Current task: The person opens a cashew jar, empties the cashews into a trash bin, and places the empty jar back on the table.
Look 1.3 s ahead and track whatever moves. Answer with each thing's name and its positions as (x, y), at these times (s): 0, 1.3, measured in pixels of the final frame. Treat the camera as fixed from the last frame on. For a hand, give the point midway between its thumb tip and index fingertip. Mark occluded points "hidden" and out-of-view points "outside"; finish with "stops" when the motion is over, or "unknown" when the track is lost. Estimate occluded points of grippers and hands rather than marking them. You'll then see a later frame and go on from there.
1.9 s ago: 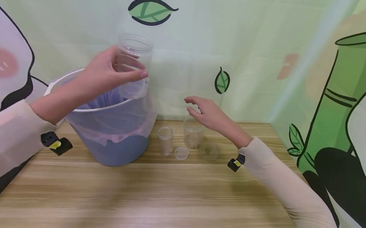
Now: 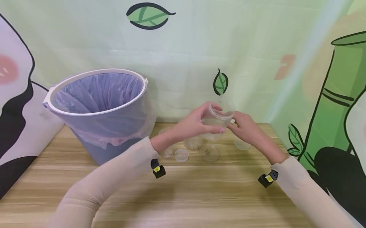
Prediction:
large clear plastic jar: (218, 120) (229, 131)
left hand: (218, 119) (225, 126)
right hand: (218, 118) (230, 127)

